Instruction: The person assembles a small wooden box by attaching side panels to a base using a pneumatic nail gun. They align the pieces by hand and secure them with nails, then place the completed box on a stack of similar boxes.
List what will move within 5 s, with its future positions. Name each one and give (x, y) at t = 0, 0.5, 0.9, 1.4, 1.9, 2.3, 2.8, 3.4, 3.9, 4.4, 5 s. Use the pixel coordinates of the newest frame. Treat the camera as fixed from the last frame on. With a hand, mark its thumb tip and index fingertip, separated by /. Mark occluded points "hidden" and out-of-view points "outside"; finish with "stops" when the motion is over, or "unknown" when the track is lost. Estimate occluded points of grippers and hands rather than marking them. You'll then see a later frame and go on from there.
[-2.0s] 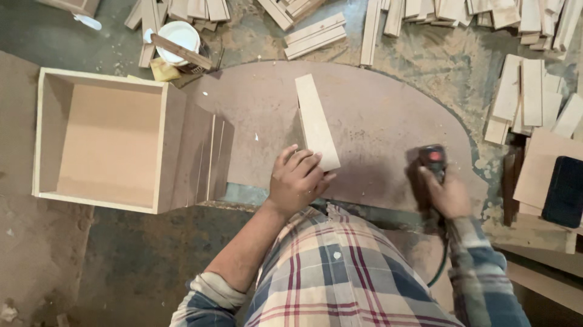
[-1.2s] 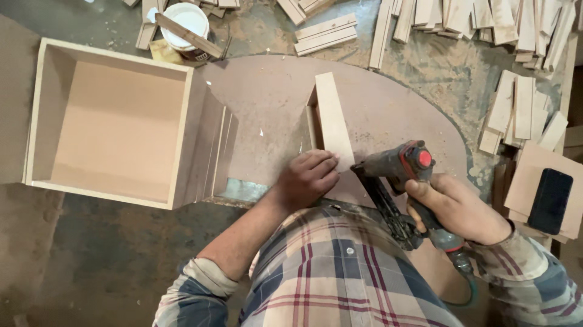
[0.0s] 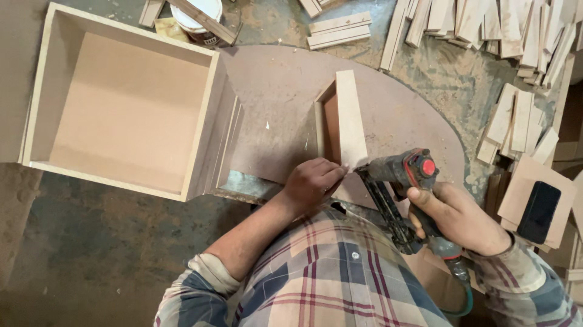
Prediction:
pneumatic nail gun: (410, 195) (403, 199) (400, 200) (425, 177) (449, 196) stops
small shallow wooden box: (343, 123) (342, 123) (343, 124) (316, 127) (311, 134) (354, 136) (311, 128) (311, 146) (317, 152) (318, 146) (320, 143)
wooden side panel: hidden hidden hidden hidden hidden hidden (350, 162) (355, 155) (359, 172) (346, 192) (358, 183)
left hand: (344, 174)/(346, 169) (345, 183)/(344, 167) (344, 185)/(345, 166) (325, 176)/(290, 138) (297, 175)/(272, 143) (305, 161)/(302, 137) (282, 160)/(300, 156) (291, 193)/(287, 186) (327, 204)/(299, 165) (329, 194)/(307, 164) (327, 195)/(305, 161)
right hand: (410, 188)/(418, 223) (410, 189)/(414, 222) (408, 192)/(416, 224) (390, 174)/(409, 160) (348, 181)/(349, 157) (375, 182)/(392, 149) (361, 167)/(364, 136) (353, 166)/(358, 143) (370, 190)/(368, 158) (368, 201)/(351, 187) (379, 197)/(362, 185)

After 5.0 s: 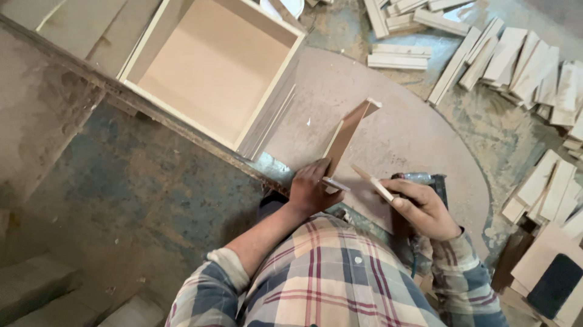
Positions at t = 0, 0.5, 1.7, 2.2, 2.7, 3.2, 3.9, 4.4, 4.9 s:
small shallow wooden box: (346, 144) (354, 138) (361, 139) (362, 132) (361, 131) (365, 133) (357, 135) (360, 138) (362, 140)
wooden side panel: (373, 184) (394, 187) (422, 191) (415, 194) (421, 188) (426, 185) (385, 138) (374, 128) (373, 129)
left hand: (341, 194)/(328, 157) (368, 196)/(366, 183) (365, 151)/(363, 150) (362, 141)/(373, 143) (362, 143)/(374, 145) (366, 145)/(374, 145) (354, 152)/(330, 107) (349, 126)/(342, 99) (343, 114)/(343, 100)
right hand: (391, 200)/(378, 187) (405, 207)/(398, 185) (421, 213)/(426, 183) (421, 212)/(421, 188) (425, 204)/(419, 185) (439, 197)/(420, 183) (389, 169)/(395, 148) (376, 157)/(382, 137) (377, 158)/(381, 137)

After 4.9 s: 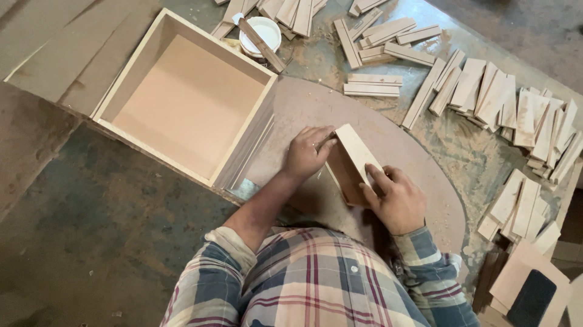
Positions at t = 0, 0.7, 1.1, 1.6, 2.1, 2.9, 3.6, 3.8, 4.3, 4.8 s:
pneumatic nail gun: (422, 206) (422, 206) (422, 206) (422, 206) (422, 206) (422, 206) (398, 220) (399, 241) (417, 230) (415, 231)
small shallow wooden box: (350, 167) (353, 170) (350, 162) (351, 162) (350, 157) (352, 157) (346, 154) stops
left hand: (332, 142)/(332, 129) (336, 131)/(333, 127) (338, 120)/(337, 119) (344, 211)/(347, 187) (341, 201)/(346, 192) (346, 203)/(350, 194) (349, 202)/(346, 200) (349, 205)/(352, 198) (355, 203)/(356, 199) (354, 203)/(351, 202)
right hand: (365, 185)/(368, 165) (377, 213)/(381, 184) (372, 207)/(369, 193) (364, 206)/(367, 192) (363, 202)/(361, 188) (374, 202)/(365, 190) (390, 225)/(407, 223) (403, 227)/(395, 240) (426, 225)/(417, 257) (424, 223)/(411, 245)

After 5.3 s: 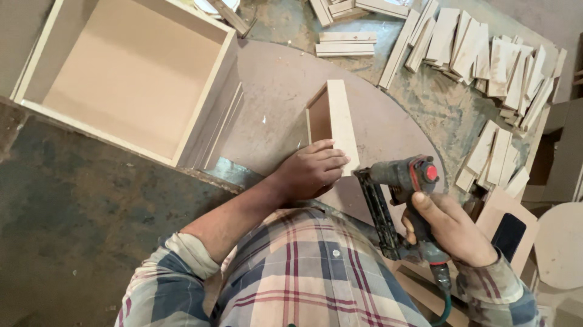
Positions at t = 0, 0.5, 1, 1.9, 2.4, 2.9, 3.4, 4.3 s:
pneumatic nail gun: (406, 202) (400, 202) (391, 200) (389, 203) (415, 195) (396, 188) (404, 188) (404, 188)
small shallow wooden box: (333, 127) (334, 126) (330, 126) (330, 127) (333, 125) (340, 128) (350, 127) (346, 132)
left hand: (337, 176)/(339, 173) (336, 177)/(341, 170) (335, 180)/(343, 151) (333, 182)/(342, 150) (329, 179)/(340, 155) (338, 147)/(334, 93) (345, 133)/(372, 119) (331, 178)/(337, 168)
right hand: (417, 192)/(408, 223) (409, 192)/(404, 223) (401, 192)/(394, 220) (398, 196)/(391, 221) (423, 190)/(413, 207) (374, 196)/(394, 178) (335, 174)/(340, 162) (346, 178)/(350, 170)

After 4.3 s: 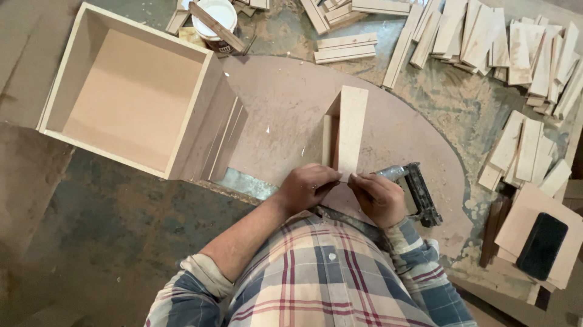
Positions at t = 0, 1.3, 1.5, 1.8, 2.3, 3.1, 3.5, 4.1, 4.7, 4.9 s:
pneumatic nail gun: (412, 191) (408, 219) (410, 219) (401, 208) (406, 207) (410, 213) (420, 189) (376, 196) stops
small shallow wooden box: (346, 136) (347, 131) (345, 131) (345, 131) (345, 132) (352, 133) (347, 136) (369, 160) (207, 173) (205, 301)
left hand: (335, 184)/(340, 175) (339, 185)/(344, 173) (341, 180)/(344, 173) (343, 178)/(344, 176) (345, 179)/(347, 175) (347, 188)/(356, 161) (344, 196)/(344, 164) (319, 200)/(313, 150) outside/(22, 253) outside
right hand: (352, 183)/(354, 175) (410, 210)/(405, 230) (420, 213)/(415, 241) (408, 202)/(408, 233) (412, 203)/(411, 232) (415, 206)/(414, 235) (413, 193)/(431, 197) (390, 176)/(383, 167) (320, 186)/(321, 180) (339, 205)/(328, 154)

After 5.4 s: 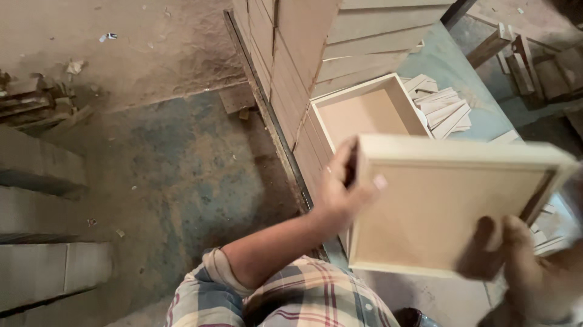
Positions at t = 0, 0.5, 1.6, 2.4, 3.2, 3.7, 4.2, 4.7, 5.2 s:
pneumatic nail gun: (414, 319) (414, 319) (414, 319) (414, 319) outside outside stops
small shallow wooden box: (451, 207) (373, 129) (371, 121) (378, 123) (363, 110) stops
narrow grooved wooden strip: (486, 213) (486, 213) (486, 213) (486, 213) (486, 213) (486, 213) (477, 231) (441, 246) (422, 275)
wide wooden slat: hidden hidden hidden hidden hidden hidden outside (456, 326) outside
left hand: (381, 183)/(374, 141) (351, 168)/(308, 120) (355, 188)/(320, 143) (354, 192)/(328, 148) (429, 279)/(430, 282) (486, 263)/(479, 263) (464, 229)/(471, 224) (435, 260)/(427, 256) (423, 295)/(424, 281)
right hand: (490, 224)/(519, 198) (428, 127)/(425, 116) (430, 125)/(425, 120) (417, 168)/(440, 138) outside outside outside outside outside

